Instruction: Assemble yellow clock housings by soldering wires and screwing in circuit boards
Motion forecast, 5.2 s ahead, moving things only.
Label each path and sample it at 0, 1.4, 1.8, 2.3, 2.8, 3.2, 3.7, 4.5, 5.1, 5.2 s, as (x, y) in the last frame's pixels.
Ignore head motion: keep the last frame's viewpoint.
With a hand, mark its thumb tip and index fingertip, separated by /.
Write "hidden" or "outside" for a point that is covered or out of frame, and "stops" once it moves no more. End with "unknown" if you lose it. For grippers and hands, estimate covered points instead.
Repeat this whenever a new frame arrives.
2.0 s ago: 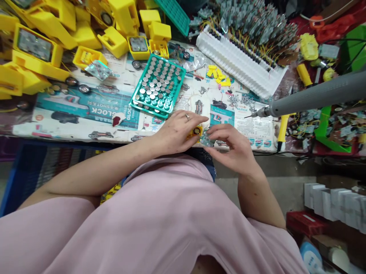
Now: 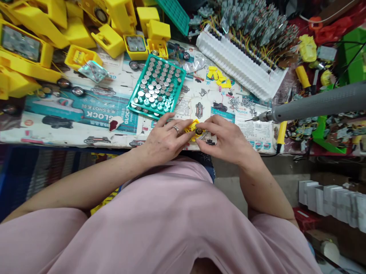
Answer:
small circuit board: (208, 137) (206, 128) (198, 132) (203, 134) (200, 131) (197, 129) (196, 135) stops
left hand: (187, 139)/(195, 133) (187, 139)/(194, 134) (187, 140)/(194, 134) (188, 140)/(195, 133) (186, 138)/(194, 134) (189, 139)/(192, 136) (186, 145)/(190, 142) (183, 144)/(191, 142) (186, 144)/(196, 139) (185, 145)/(197, 139)
right hand: (198, 138)/(195, 130) (205, 132)/(203, 127) (206, 135)/(198, 132) (206, 138)/(199, 128) (199, 136)/(198, 127) (195, 127)/(197, 124) (194, 132)/(193, 129) (194, 132)/(195, 130) (201, 137)/(200, 134) (201, 137)/(200, 134)

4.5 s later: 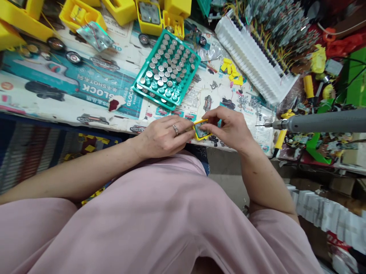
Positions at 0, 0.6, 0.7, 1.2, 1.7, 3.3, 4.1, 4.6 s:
yellow plastic housing: (202, 130) (200, 130) (200, 130) (199, 131) (197, 131) (194, 128) (198, 123) (198, 123)
small circuit board: (202, 131) (200, 130) (200, 130) (198, 131) (197, 131) (194, 128) (198, 123) (198, 123)
gray electric screwdriver: (327, 121) (327, 121) (327, 121) (327, 121) (327, 121) hidden outside outside
left hand: (188, 137)/(196, 135) (190, 137)/(201, 132) (189, 137)/(202, 133) (189, 137)/(201, 133) (188, 136)/(201, 133) (196, 135)/(192, 132) (205, 131)/(204, 128) (207, 133)/(209, 127)
right hand: (200, 125)/(200, 123) (207, 131)/(205, 128) (207, 132)/(205, 128) (206, 132)/(205, 129) (206, 132)/(206, 135) unknown

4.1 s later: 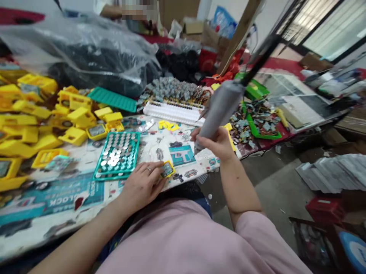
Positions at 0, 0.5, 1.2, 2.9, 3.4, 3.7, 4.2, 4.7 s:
yellow plastic housing: (166, 170) (165, 170) (164, 170) (172, 167) (174, 167) (173, 167) (165, 155) (160, 160)
small circuit board: (166, 170) (165, 170) (164, 169) (173, 167) (174, 167) (174, 167) hidden hidden
gray electric screwdriver: (218, 113) (226, 110) (247, 109) (180, 143) (166, 139) (158, 137) (208, 139) (187, 146)
left hand: (165, 177)/(164, 174) (166, 177)/(167, 171) (187, 141)/(188, 142) (167, 177)/(170, 168) (167, 175)/(172, 168) (167, 175)/(171, 169) (150, 161)/(163, 151) (146, 165)/(162, 161)
right hand: (195, 138)/(196, 132) (201, 120)/(203, 117) (214, 122)/(223, 105) (161, 139)/(170, 113) unknown

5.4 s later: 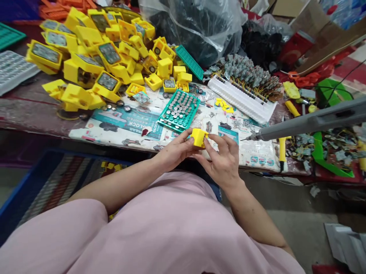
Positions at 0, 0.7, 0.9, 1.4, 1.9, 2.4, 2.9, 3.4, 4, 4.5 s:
yellow plastic housing: (199, 138) (176, 131) (178, 128) (186, 132) (189, 135) (194, 136) (199, 133) (216, 145) (217, 141) (217, 141)
gray electric screwdriver: (315, 122) (315, 122) (315, 122) (315, 122) (315, 122) (315, 122) (315, 122) (356, 146) outside (353, 132)
small yellow battery cover: hidden hidden (219, 99) (195, 132) (198, 138) (200, 137) (200, 136) hidden hidden hidden
left hand: (198, 139)/(200, 132) (182, 131)/(183, 126) (181, 128)/(183, 123) (193, 137)/(193, 125) (199, 141)/(195, 130) (192, 133)/(197, 131) (199, 131)/(200, 130) (218, 146)/(218, 139) (229, 119)/(229, 121) (226, 123)/(226, 123)
right hand: (196, 153)/(202, 140) (221, 106)/(217, 107) (221, 104)/(217, 109) (194, 135)/(195, 134) (196, 136)/(195, 130) (195, 139)/(195, 128) (240, 153)/(253, 127) (281, 170)/(302, 134) (284, 142)/(297, 121) (281, 148)/(291, 125)

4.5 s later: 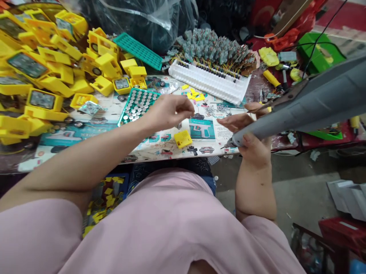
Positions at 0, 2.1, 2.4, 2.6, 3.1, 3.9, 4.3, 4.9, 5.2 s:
yellow plastic housing: (183, 139) (185, 141) (185, 139) (180, 135) (162, 129) (128, 142) (119, 155) hidden hidden
gray electric screwdriver: (303, 105) (231, 92) (211, 92) (255, 101) (233, 120) stops
left hand: (191, 115)/(193, 115) (186, 145)/(190, 126) (187, 144)/(190, 126) (182, 139)/(185, 119) (150, 124)/(165, 121) (125, 139)/(134, 133) (116, 156)/(134, 146) (64, 181)/(65, 181) (88, 114)/(95, 107)
right hand: (240, 135)/(247, 106) (175, 114)/(173, 113) (166, 125)/(181, 86) (215, 103)/(221, 111) (205, 144)/(226, 138) (144, 145)/(133, 133) (130, 157)/(126, 149) (123, 170)/(121, 163) (128, 169)/(125, 164)

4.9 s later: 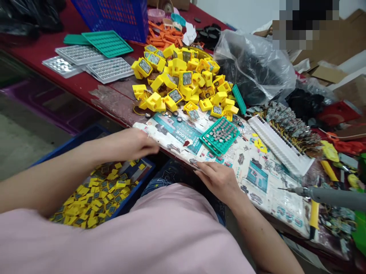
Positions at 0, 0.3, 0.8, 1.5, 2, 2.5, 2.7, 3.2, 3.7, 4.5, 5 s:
yellow housing with wired circuit board: (190, 108) (193, 110) (197, 114) (227, 137) (263, 135) (340, 103) (323, 133) (259, 163) (261, 166) stops
yellow housing with wired circuit board: hidden hidden hidden (205, 126) (209, 122) (194, 116) (192, 114) (203, 120) (221, 141) (237, 157) (244, 160)
left hand: (157, 151)/(157, 151) (192, 117)/(198, 115) (212, 92)/(209, 97) (246, 112)/(242, 115) (203, 137)/(211, 125) (200, 106)/(197, 106) (195, 93)/(197, 95) (195, 91)/(207, 96) (205, 120)/(215, 121) (225, 137)/(234, 135) (228, 137)/(238, 134)
right hand: (198, 171)/(197, 164) (201, 172)/(198, 166) (216, 165)/(214, 156) (221, 146)/(234, 131) (262, 142)/(258, 131) (362, 115)/(307, 99) (338, 139)/(296, 129) (258, 166)/(261, 161) (236, 166)/(252, 152) (231, 166)/(249, 152) (237, 170)/(250, 155)

